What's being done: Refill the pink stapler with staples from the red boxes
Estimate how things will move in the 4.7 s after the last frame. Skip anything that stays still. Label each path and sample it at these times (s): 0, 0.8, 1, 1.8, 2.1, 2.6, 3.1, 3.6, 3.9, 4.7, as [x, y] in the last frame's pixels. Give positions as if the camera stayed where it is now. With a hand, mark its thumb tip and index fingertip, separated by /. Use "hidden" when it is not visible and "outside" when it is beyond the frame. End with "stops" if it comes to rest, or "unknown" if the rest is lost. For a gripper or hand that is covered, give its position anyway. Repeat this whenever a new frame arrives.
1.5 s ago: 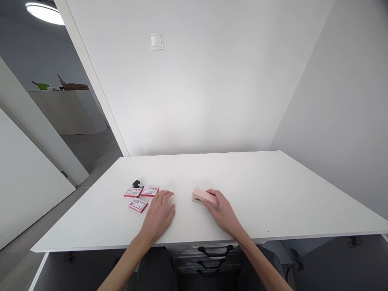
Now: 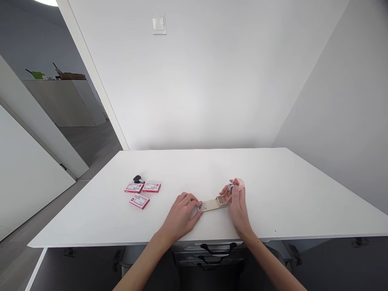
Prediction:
pink stapler: [222, 200] [232, 193] [228, 197] [227, 199] [228, 198] [227, 200] [225, 201] [223, 199] [219, 196] [223, 198]
strip of metal staples: hidden hidden hidden hidden hidden hidden [217, 180] [194, 181] [186, 184] [190, 191]
left hand: [201, 211]/[203, 207] [231, 186]/[231, 188] [223, 189]/[224, 189] [216, 196]/[224, 194] [214, 195]/[223, 198] [215, 192]/[221, 197] [217, 189]/[223, 194] [196, 186]/[193, 185] [187, 188]/[182, 188] [190, 195]/[188, 193]
right hand: [236, 186]/[230, 182] [239, 187]/[232, 180] [239, 187]/[231, 183] [240, 187]/[231, 185] [240, 187]/[231, 184] [239, 186]/[231, 183] [239, 186]/[229, 185] [235, 186]/[229, 187] [230, 187]/[229, 186] [252, 191]/[249, 189]

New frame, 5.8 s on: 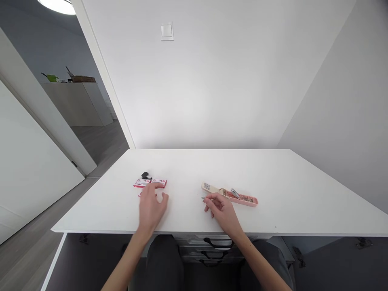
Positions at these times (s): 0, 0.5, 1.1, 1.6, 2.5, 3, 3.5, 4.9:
red and white staple box: [152, 194] [156, 195] [191, 197] [195, 200] [198, 203] [197, 206] [199, 210] [196, 201]
left hand: [164, 193]/[164, 187] [162, 198]/[150, 189] [194, 203]/[189, 188] [197, 208]/[196, 192] [199, 210]/[200, 194] [204, 223]/[196, 193] [204, 223]/[200, 204] [194, 205]/[186, 189]

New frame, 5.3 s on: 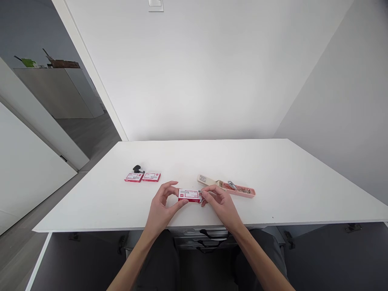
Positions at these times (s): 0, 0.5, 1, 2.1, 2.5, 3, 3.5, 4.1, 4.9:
right hand: [204, 192]/[202, 194] [204, 193]/[202, 195] [206, 191]/[203, 193] [199, 199]/[198, 197] [202, 194]/[202, 191] [202, 195]/[201, 193] [202, 195]/[200, 194] [207, 191]/[204, 191] [198, 198]/[197, 198]

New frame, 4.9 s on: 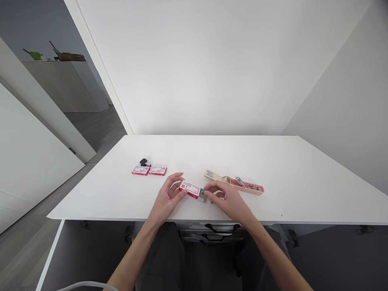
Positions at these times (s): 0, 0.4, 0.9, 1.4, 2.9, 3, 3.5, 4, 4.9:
red and white staple box: [190, 190] [188, 191] [182, 186] [187, 190] [191, 188] [190, 186] [151, 185] [147, 185] [139, 184]
left hand: [187, 189]/[184, 175] [186, 191]/[183, 176] [179, 188]/[175, 172] [186, 193]/[182, 177] [192, 192]/[190, 182] [190, 191]/[188, 181] [147, 190]/[149, 177] [161, 192]/[164, 180] [209, 181]/[211, 187]
right hand: [206, 192]/[204, 192] [203, 195]/[199, 195] [203, 182]/[200, 179] [202, 184]/[196, 180] [205, 189]/[202, 180] [205, 188]/[202, 181] [205, 189]/[201, 186] [252, 193]/[249, 185] [250, 178]/[249, 182]

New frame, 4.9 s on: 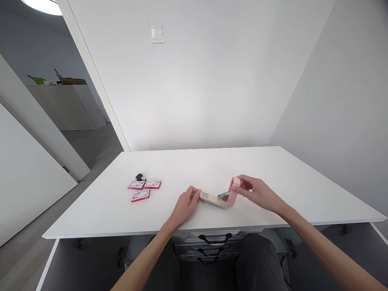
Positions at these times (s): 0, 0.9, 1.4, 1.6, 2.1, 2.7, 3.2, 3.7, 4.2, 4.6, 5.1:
pink stapler: [224, 197] [206, 196] [175, 190] [159, 187] [157, 186] stops
left hand: [200, 191]/[202, 197] [208, 207]/[204, 193] [175, 196]/[171, 192] [160, 194]/[151, 185] [188, 204]/[190, 203] [184, 197]/[183, 205] stops
right hand: [233, 186]/[234, 190] [213, 198]/[208, 189] [233, 194]/[230, 191] [231, 195]/[228, 194] [232, 195]/[229, 196] [236, 193]/[233, 192] stops

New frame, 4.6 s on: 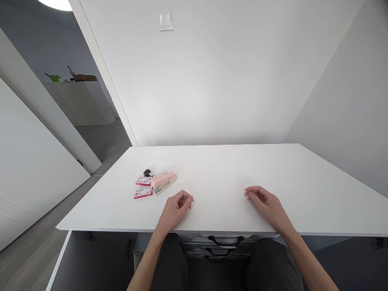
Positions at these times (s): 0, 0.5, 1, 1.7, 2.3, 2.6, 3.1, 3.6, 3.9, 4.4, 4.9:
pink stapler: [164, 183] [164, 183] [164, 183] [166, 180] [174, 179] [204, 181] [223, 188] [217, 186] [219, 188] stops
left hand: [194, 196]/[192, 205] [193, 197]/[192, 205] [193, 196]/[192, 205] [170, 184]/[166, 178] [175, 181]/[174, 176] [201, 185]/[204, 176] [216, 191]/[216, 187] [216, 189]/[217, 192] [216, 191]/[219, 195] [218, 191]/[220, 195] [220, 193]/[223, 194]
right hand: [250, 193]/[246, 192] [250, 193]/[246, 192] [250, 193]/[246, 192] [249, 194]/[246, 192] [250, 194]/[246, 193] [249, 193]/[246, 192] [246, 192]/[245, 187] [216, 189]/[214, 181] [218, 191]/[219, 188] [219, 190]/[220, 188] [223, 187]/[222, 187]

